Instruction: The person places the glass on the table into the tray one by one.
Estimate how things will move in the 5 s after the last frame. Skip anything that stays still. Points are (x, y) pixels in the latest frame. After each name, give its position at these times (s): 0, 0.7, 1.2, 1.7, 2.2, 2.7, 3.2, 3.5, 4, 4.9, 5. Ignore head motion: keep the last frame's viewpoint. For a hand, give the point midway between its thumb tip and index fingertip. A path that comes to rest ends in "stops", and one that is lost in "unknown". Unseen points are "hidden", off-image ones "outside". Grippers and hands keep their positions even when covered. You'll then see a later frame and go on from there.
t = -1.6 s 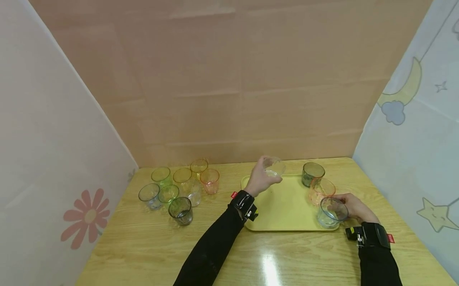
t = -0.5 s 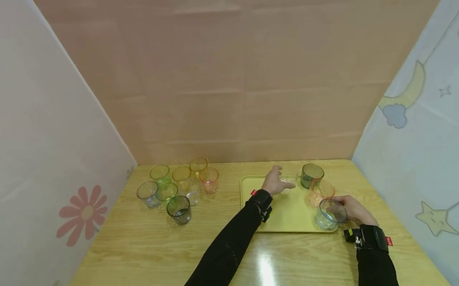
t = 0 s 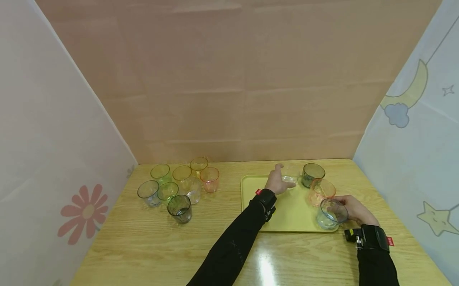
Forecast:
left hand: (294, 176) (294, 174) (292, 174) (284, 173) (272, 175) (254, 179) (240, 186) (230, 190) (202, 195) (186, 204) (186, 205)

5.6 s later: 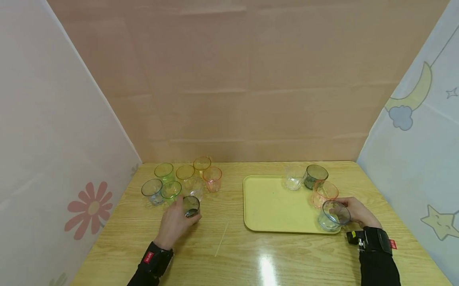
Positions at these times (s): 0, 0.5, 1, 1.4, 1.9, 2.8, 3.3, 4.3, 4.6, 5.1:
dark gray glass: (189, 208) (197, 201) (212, 194) (225, 190) (245, 189) (272, 185) (287, 191) (300, 192) stops
left hand: (194, 208) (202, 201) (219, 195) (232, 191) (253, 189) (281, 186) (296, 193) (305, 193) stops

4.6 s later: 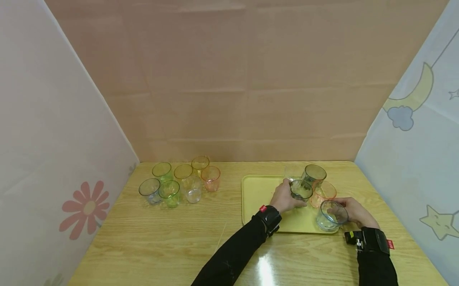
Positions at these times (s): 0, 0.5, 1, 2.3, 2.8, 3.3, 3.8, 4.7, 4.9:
pink glass: (211, 179) (211, 179) (211, 179) (211, 179) (211, 179) (211, 179) (214, 174) (219, 174) (220, 174)
left hand: (305, 195) (305, 196) (289, 190) (235, 182) (222, 180) (220, 178) (218, 174) (221, 174) (222, 174)

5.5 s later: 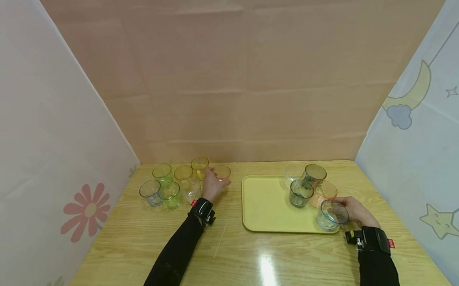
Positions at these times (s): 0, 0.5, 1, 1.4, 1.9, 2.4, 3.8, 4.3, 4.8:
pink glass: (222, 176) (226, 176) (236, 180) (246, 184) (258, 190) (270, 198) (298, 215) (304, 216) (307, 215)
left hand: (225, 175) (232, 176) (244, 182) (254, 184) (268, 192) (279, 201) (302, 219) (309, 218) (311, 218)

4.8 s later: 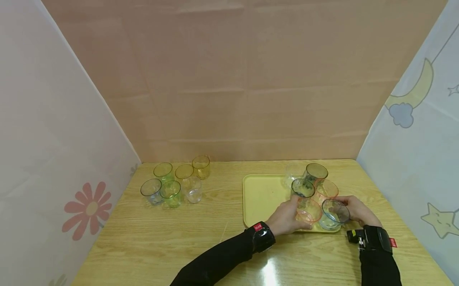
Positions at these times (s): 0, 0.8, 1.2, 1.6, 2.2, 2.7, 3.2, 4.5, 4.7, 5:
left hand: (312, 217) (313, 216) (306, 212) (288, 204) (256, 196) (229, 190) (207, 188) (171, 190) (162, 190) (152, 191)

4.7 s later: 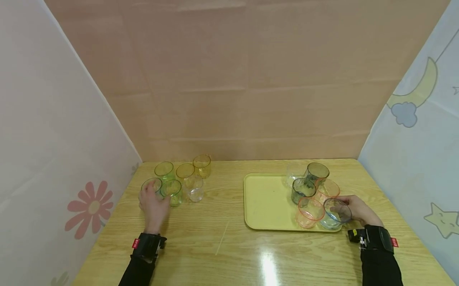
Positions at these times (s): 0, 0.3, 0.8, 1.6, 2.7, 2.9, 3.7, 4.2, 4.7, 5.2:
blue-gray glass: (152, 188) (152, 188) (152, 189) (146, 185) (161, 172) (169, 170) (219, 170) (239, 171) (258, 174) (268, 175)
left hand: (162, 190) (153, 190) (151, 188) (144, 184) (163, 170) (173, 168) (226, 165) (247, 169) (267, 172) (275, 173)

